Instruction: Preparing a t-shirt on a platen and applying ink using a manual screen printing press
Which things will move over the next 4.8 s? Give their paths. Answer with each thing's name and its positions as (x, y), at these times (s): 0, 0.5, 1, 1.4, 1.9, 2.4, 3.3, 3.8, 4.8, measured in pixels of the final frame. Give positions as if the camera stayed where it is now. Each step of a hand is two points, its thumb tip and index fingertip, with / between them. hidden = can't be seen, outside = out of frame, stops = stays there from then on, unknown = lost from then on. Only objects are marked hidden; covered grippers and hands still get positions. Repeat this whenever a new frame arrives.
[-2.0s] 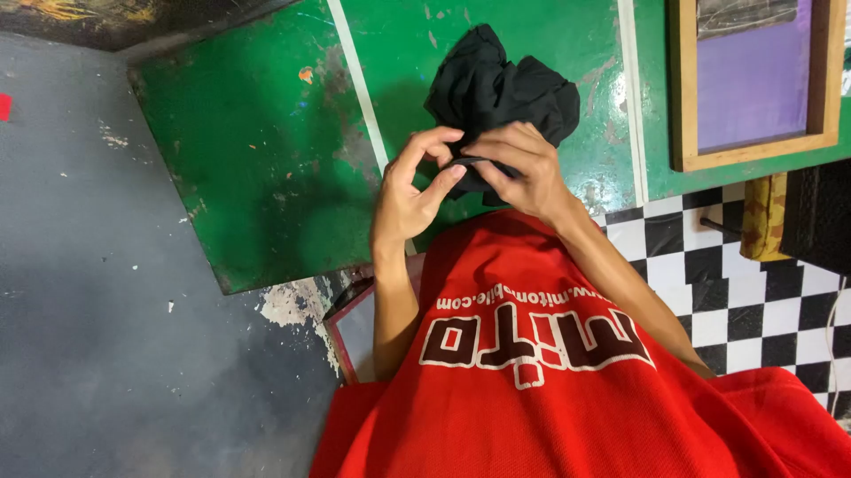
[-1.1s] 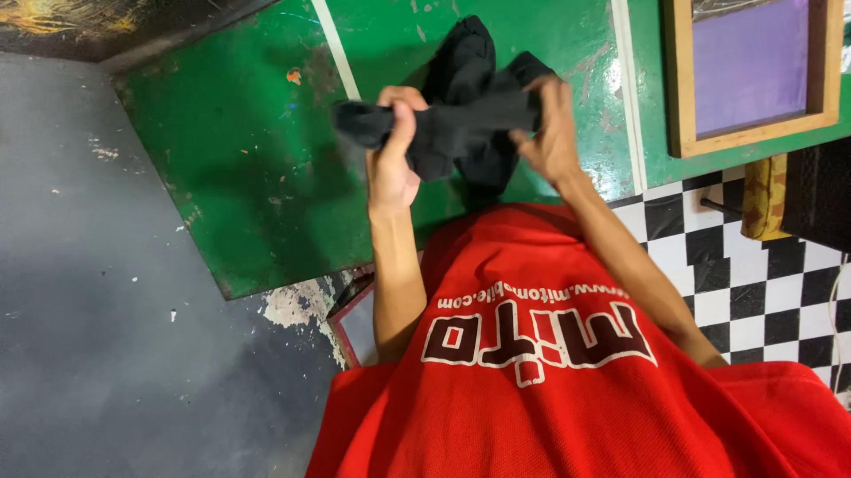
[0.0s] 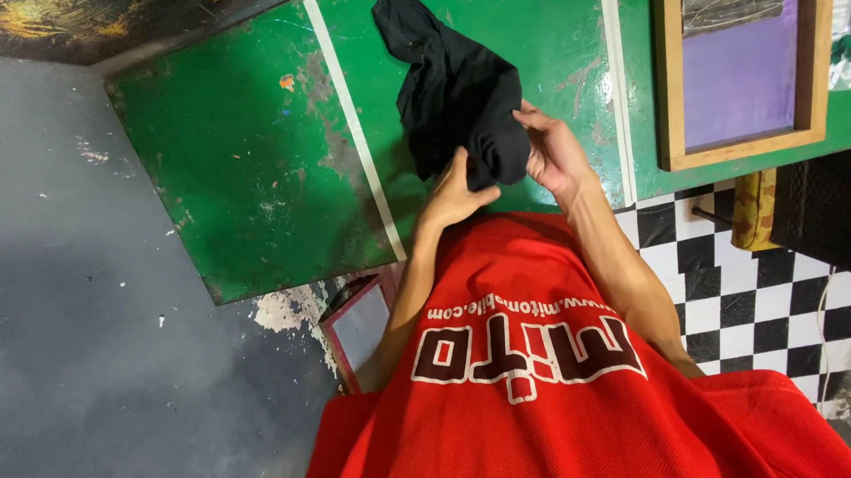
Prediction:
black t-shirt: (463, 98) (470, 93) (472, 111) (468, 91) (463, 89) (473, 97) (488, 121) (482, 115) (483, 106)
left hand: (503, 189)/(465, 147) (479, 147)/(478, 142) (451, 154)/(448, 147) (472, 163)/(471, 119) (490, 161)/(491, 149) (488, 158)/(486, 164) (469, 145)/(459, 102) (450, 139)/(447, 138) (476, 128)/(489, 138)
right hand: (514, 113)/(505, 101) (522, 107)/(555, 65) (525, 119)/(522, 107) (509, 141)/(501, 136) (509, 149)/(502, 141) (507, 164)/(506, 171) (547, 158)/(547, 167) (546, 156)/(545, 163) (543, 191)/(529, 189)

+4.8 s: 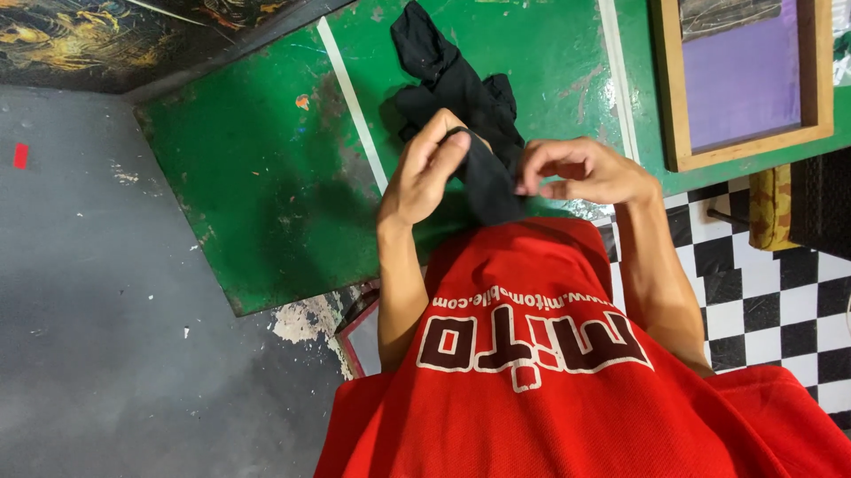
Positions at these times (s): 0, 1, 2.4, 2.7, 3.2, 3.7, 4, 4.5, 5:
black t-shirt: (473, 114) (469, 126) (481, 132) (477, 117) (488, 130) (485, 128) (492, 135) (469, 131) (409, 154)
left hand: (467, 134)/(481, 144) (458, 184)/(451, 142) (460, 194)/(453, 209) (496, 197)/(478, 200) (474, 199)/(452, 210) (458, 189)/(440, 206) (479, 224)/(446, 225) (482, 210)/(467, 212) (540, 215)/(544, 209)
right hand: (539, 195)/(525, 194) (524, 175)/(518, 175) (631, 91)/(633, 95) (494, 197)/(481, 171) (585, 108)/(586, 100) (562, 149)/(566, 144) (607, 107)/(607, 114) (493, 126)/(531, 123) (536, 213)/(501, 171)

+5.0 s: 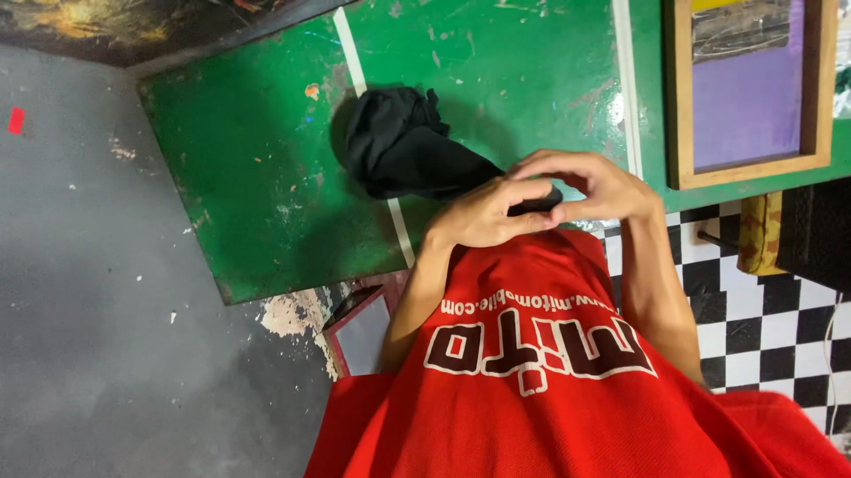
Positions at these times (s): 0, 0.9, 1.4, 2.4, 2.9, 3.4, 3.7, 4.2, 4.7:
black t-shirt: (423, 151) (537, 148) (523, 155) (487, 129) (509, 120) (561, 122) (543, 121) (528, 194) (525, 218)
left hand: (548, 223)/(552, 218) (466, 183)/(449, 201) (473, 180)/(451, 202) (496, 186)/(502, 192) (500, 190)/(468, 198) (454, 165)/(452, 183) (468, 164)/(464, 159) (459, 185)/(461, 177) (484, 218)/(478, 193)
right hand: (546, 220)/(513, 176) (674, 84)/(665, 90) (582, 129)/(597, 125) (492, 201)/(485, 178) (501, 211)/(487, 157) (778, 11)/outside (551, 140)/(569, 92) (520, 170)/(564, 208) (530, 196)/(540, 173)

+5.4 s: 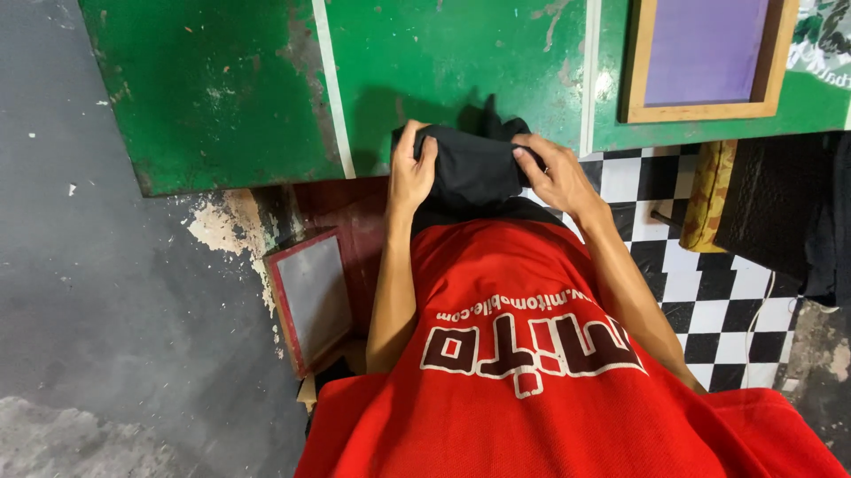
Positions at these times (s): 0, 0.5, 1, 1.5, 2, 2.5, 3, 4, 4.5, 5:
black t-shirt: (471, 165) (525, 156) (515, 152) (489, 196) (480, 144) (455, 132) (425, 117) (489, 11) (500, 38) (493, 72)
left hand: (429, 135)/(436, 129) (468, 151)/(439, 115) (447, 165)/(429, 143) (479, 160)/(477, 153) (467, 160)/(467, 152) (403, 107)/(408, 85) (346, 72)/(367, 48) (379, 11)/outside (441, 107)/(423, 110) (406, 151)/(381, 145)
right hand: (518, 152)/(506, 138) (609, 109)/(595, 107) (528, 138)/(524, 72) (491, 181)/(481, 137) (512, 134)/(529, 129) (500, 183)/(510, 157) (501, 185)/(512, 168) unknown

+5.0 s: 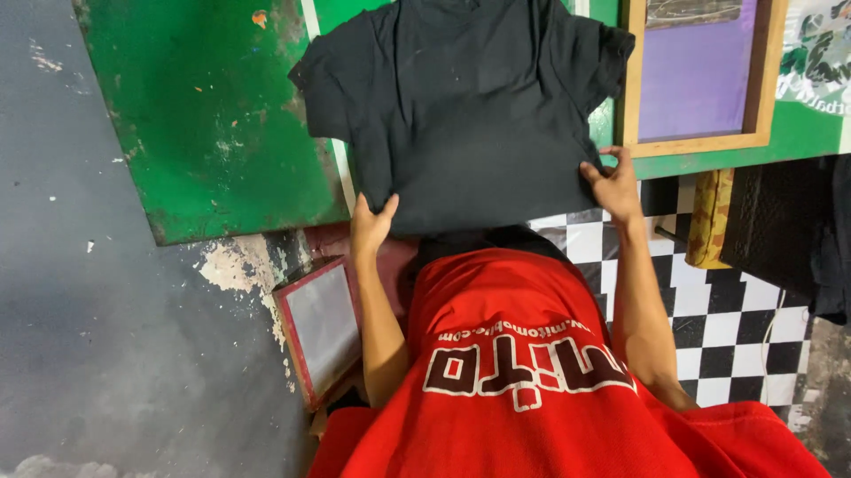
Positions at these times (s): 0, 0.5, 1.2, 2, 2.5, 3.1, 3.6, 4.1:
black t-shirt: (476, 119) (487, 104) (488, 77) (478, 80) (476, 89) (486, 62) (480, 72) (460, 75)
left hand: (396, 196)/(373, 189) (402, 129)/(400, 115) (402, 2)/outside (389, 184)/(380, 190) (367, 196)/(358, 198) (381, 149)/(367, 141) (397, 147)/(386, 149) (382, 153)/(379, 156)
right hand: (581, 161)/(601, 151) (572, 115)/(584, 111) outside (593, 157)/(614, 152) (595, 164)/(609, 165) (560, 142)/(589, 109) outside outside

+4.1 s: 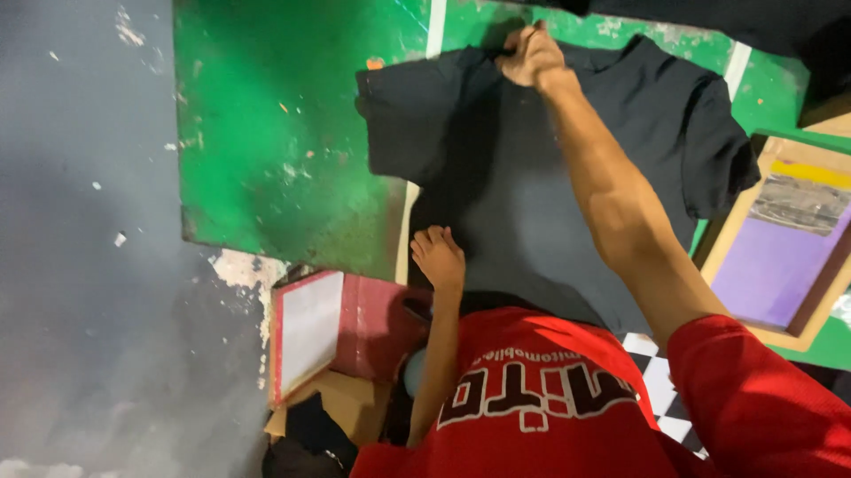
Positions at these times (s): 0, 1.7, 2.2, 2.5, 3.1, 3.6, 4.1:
black t-shirt: (548, 186) (573, 167) (555, 199) (553, 209) (550, 204) (556, 202) (555, 199)
left hand: (446, 230)/(440, 230) (442, 225)/(432, 230) (438, 232)/(424, 235) (432, 246)/(420, 244) (415, 259)/(412, 247) (432, 257)/(423, 239) (462, 250)/(445, 228)

